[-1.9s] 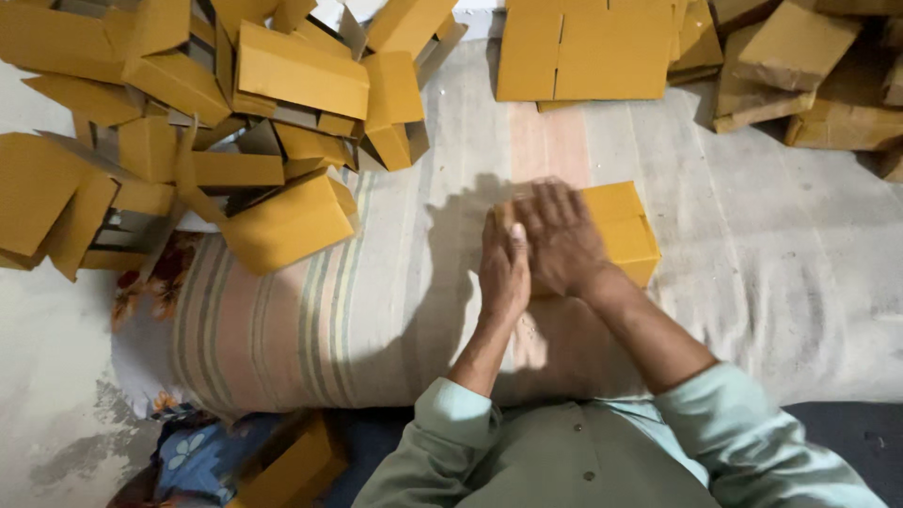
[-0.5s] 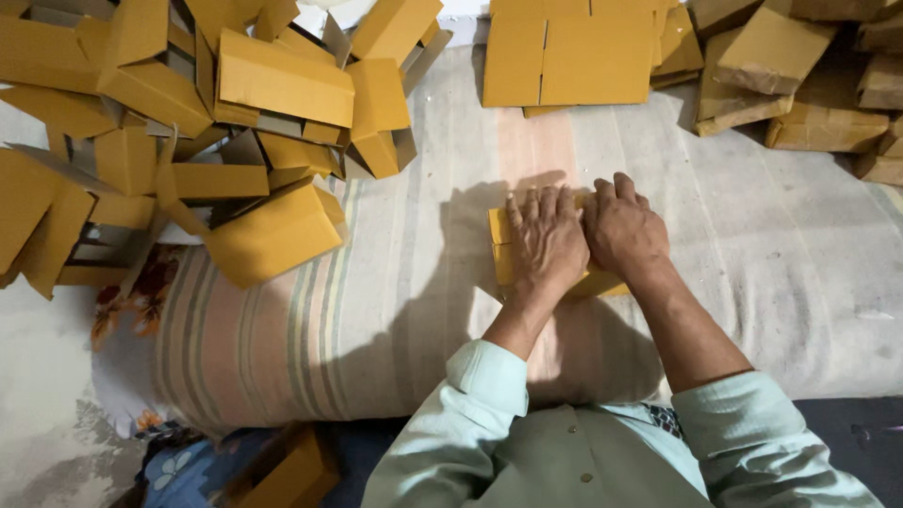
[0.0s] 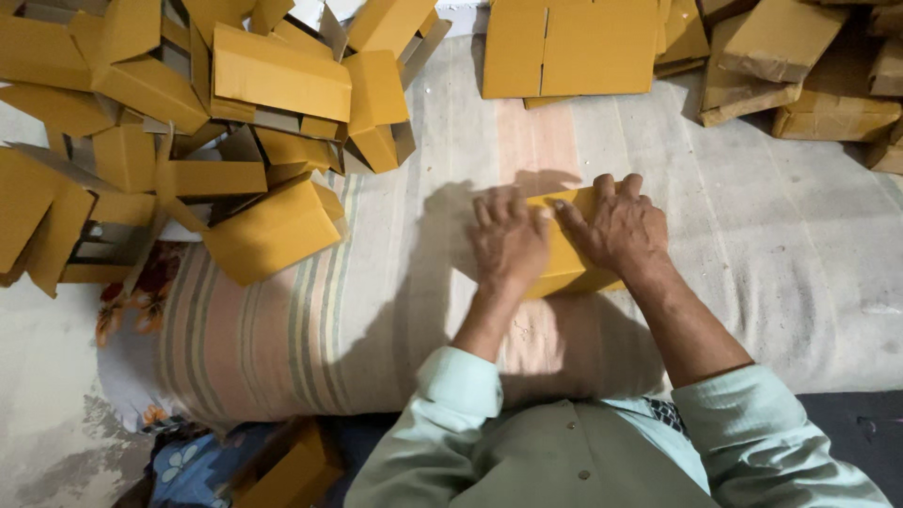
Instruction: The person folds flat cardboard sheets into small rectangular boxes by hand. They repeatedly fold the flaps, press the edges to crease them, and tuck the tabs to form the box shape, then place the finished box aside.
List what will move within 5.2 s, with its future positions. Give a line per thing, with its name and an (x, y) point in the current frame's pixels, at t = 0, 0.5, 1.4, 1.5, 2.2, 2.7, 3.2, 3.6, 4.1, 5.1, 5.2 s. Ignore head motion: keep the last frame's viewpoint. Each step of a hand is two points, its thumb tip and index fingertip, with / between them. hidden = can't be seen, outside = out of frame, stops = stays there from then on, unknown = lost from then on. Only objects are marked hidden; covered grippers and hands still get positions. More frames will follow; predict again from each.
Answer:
left hand: (544, 206)/(513, 185) (546, 212)/(521, 190) (538, 201)/(521, 193) (544, 202)/(520, 202) (538, 202)/(518, 194) (533, 195)/(523, 201) (534, 198)/(517, 199) (537, 194)/(516, 190) (536, 226)/(520, 191) (546, 243)/(521, 203) (538, 248)/(523, 204)
right hand: (571, 212)/(601, 196) (567, 206)/(600, 184) (572, 185)/(606, 187) (561, 196)/(609, 193) (564, 192)/(607, 195) (579, 182)/(605, 194) (570, 186)/(603, 194) (585, 198)/(599, 175) (577, 199)/(604, 174) (567, 233)/(596, 187) (584, 220)/(599, 181)

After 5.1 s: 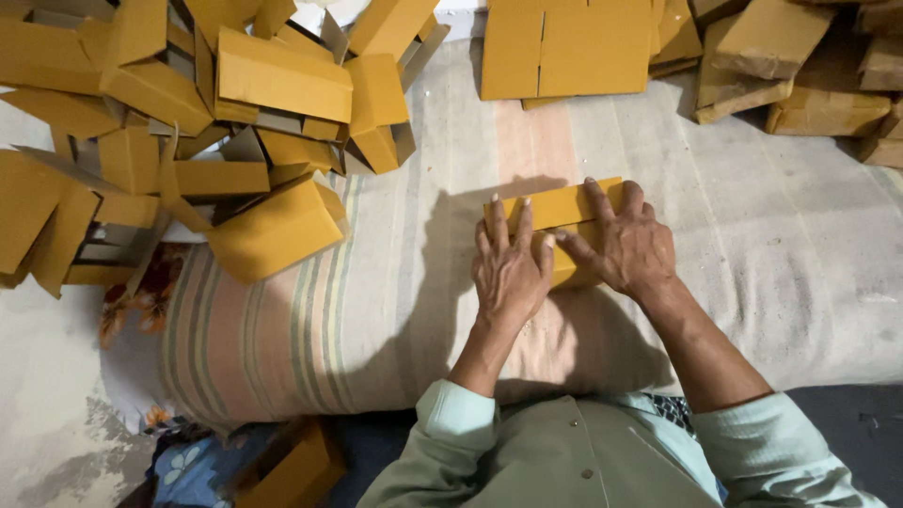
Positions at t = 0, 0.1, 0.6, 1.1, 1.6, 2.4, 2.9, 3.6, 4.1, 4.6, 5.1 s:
small yellow cardboard box: (562, 233) (561, 235) (559, 235) (550, 160) (560, 227) (562, 237) (560, 235) (571, 234) (565, 239) stops
left hand: (546, 240)/(521, 201) (538, 245)/(523, 202) (504, 219)/(465, 212) (512, 209)/(478, 153) (527, 240)/(514, 220) (535, 241)/(495, 207) (493, 239)/(485, 200) (544, 220)/(519, 197) (530, 203)/(511, 189) (585, 201)/(561, 179) (535, 210)/(514, 202)
right hand: (566, 230)/(594, 184) (583, 217)/(597, 178) (599, 203)/(604, 188) (601, 203)/(626, 115) (615, 230)/(637, 192) (601, 213)/(618, 178) (537, 221)/(562, 179) (590, 199)/(615, 167) (588, 202)/(610, 172) (590, 199)/(610, 169) (562, 204)/(600, 174)

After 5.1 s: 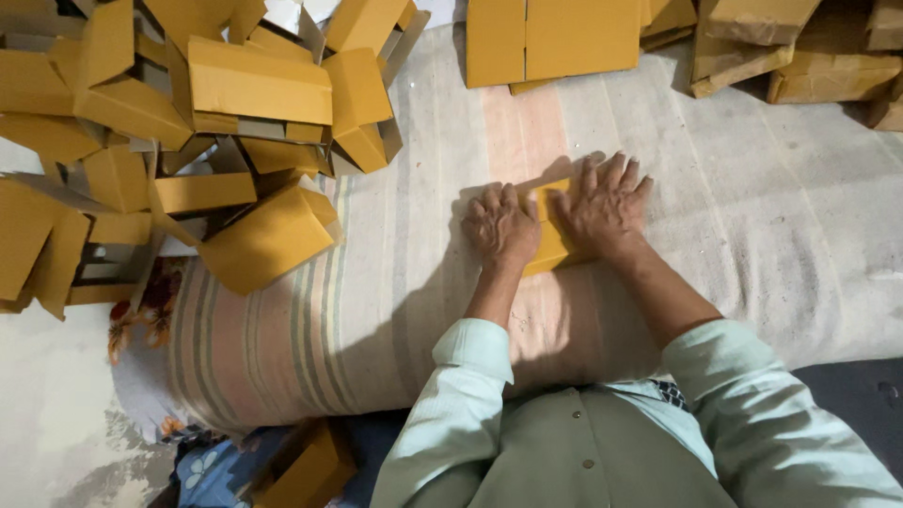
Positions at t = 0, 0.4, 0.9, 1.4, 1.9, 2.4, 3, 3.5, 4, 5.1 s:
right hand: (557, 190)/(595, 156) (568, 181)/(592, 173) (572, 180)/(590, 167) (571, 192)/(591, 164) (566, 185)/(601, 174) (562, 195)/(597, 176) (561, 197)/(602, 183) (559, 194)/(594, 161) (542, 203)/(552, 169) (543, 190)/(569, 168)

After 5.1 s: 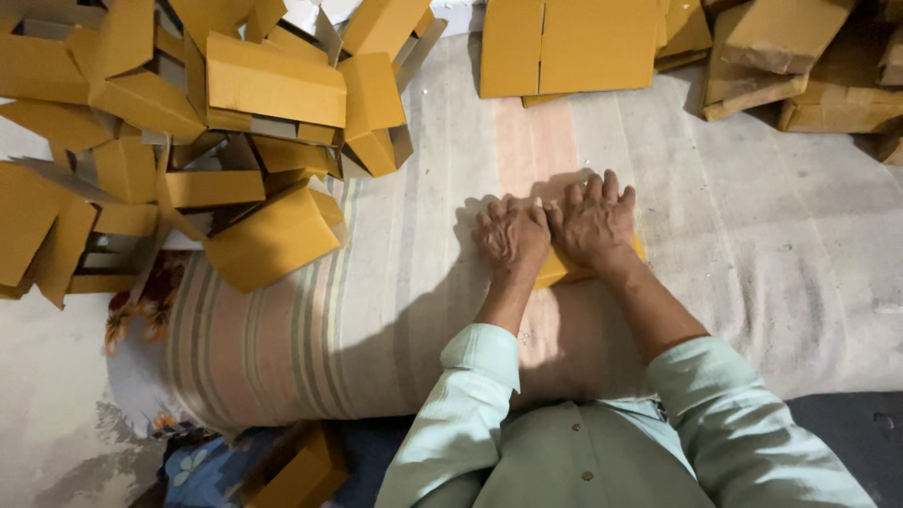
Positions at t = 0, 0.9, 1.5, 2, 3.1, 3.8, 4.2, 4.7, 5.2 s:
small yellow cardboard box: (564, 241) (565, 234) (561, 234) (560, 236) (559, 236) (563, 236) (565, 233) (566, 238) (585, 225)
left hand: (536, 204)/(516, 206) (573, 280)/(547, 220) (564, 288)/(536, 230) (537, 226)/(509, 214) (532, 226)/(511, 200) (536, 232)/(491, 231) (537, 235)/(499, 225) (537, 244)/(491, 215) (552, 235)/(529, 213)
right hand: (551, 204)/(577, 183) (596, 211)/(607, 173) (575, 256)/(602, 204) (581, 207)/(613, 193) (570, 210)/(596, 173) (584, 202)/(632, 173) (581, 213)/(626, 212) (599, 201)/(630, 202) (606, 186)/(648, 166)

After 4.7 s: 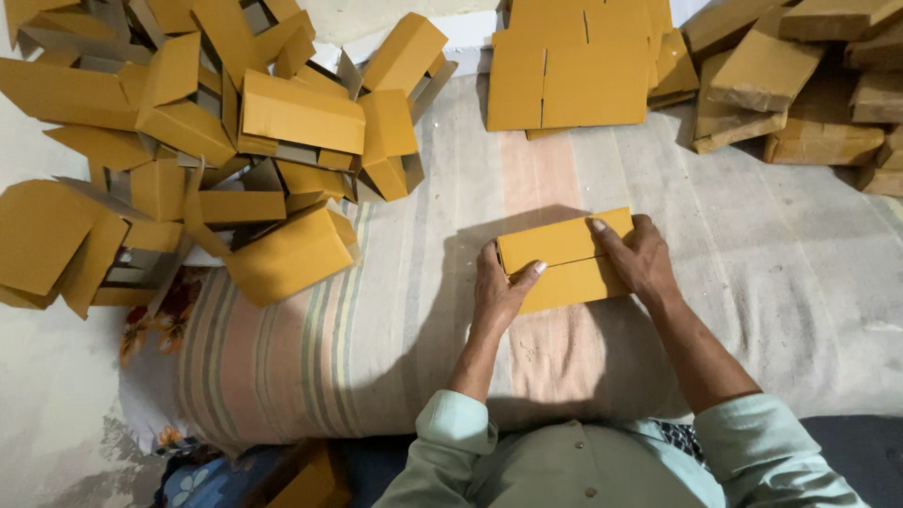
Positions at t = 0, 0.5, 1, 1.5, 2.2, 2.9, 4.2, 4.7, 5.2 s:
small yellow cardboard box: (567, 261) (585, 248) (573, 251) (571, 275) (577, 285) (577, 287) stops
left hand: (540, 266)/(496, 239) (555, 258)/(532, 237) (540, 268)/(500, 228) (527, 269)/(524, 247) (507, 299)/(501, 268) (507, 307)/(501, 275) (547, 262)/(532, 249) (570, 260)/(550, 253) (544, 264)/(529, 256)
right hand: (598, 226)/(628, 229) (604, 211)/(644, 194) (613, 274)/(604, 225) (609, 266)/(610, 239) (513, 288)/(521, 246) (514, 277)/(532, 241) (578, 267)/(624, 236) (601, 260)/(620, 253) (600, 257)/(621, 257)

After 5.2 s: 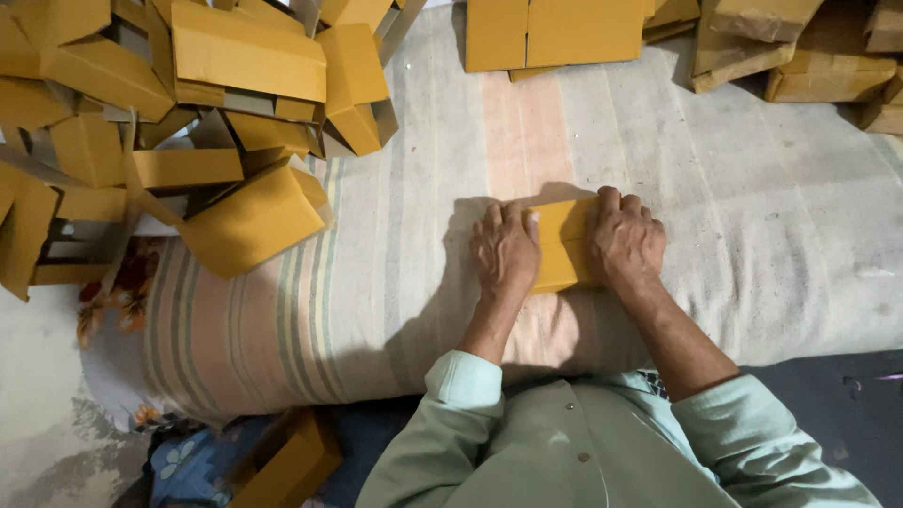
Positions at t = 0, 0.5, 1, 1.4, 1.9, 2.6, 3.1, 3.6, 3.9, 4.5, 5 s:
small yellow cardboard box: (563, 246) (561, 247) (562, 246) (563, 245) (564, 245) (564, 245) (563, 244) (565, 242) (566, 246) (568, 252) (531, 200)
left hand: (532, 218)/(515, 210) (530, 218)/(512, 200) (544, 227)/(513, 210) (547, 227)/(513, 209) (532, 214)/(517, 202) (529, 221)/(514, 199) (534, 221)/(514, 204) (536, 223)/(514, 206) (534, 227)/(512, 207) (522, 237)/(491, 216) (473, 216)/(470, 202)
right hand: (589, 208)/(611, 207) (584, 207)/(610, 199) (572, 216)/(612, 191) (576, 214)/(611, 189) (590, 204)/(610, 191) (592, 207)/(610, 189) (593, 207)/(623, 183) (586, 210)/(625, 179) (580, 217)/(640, 183) (605, 227)/(631, 196) (588, 206)/(604, 178)

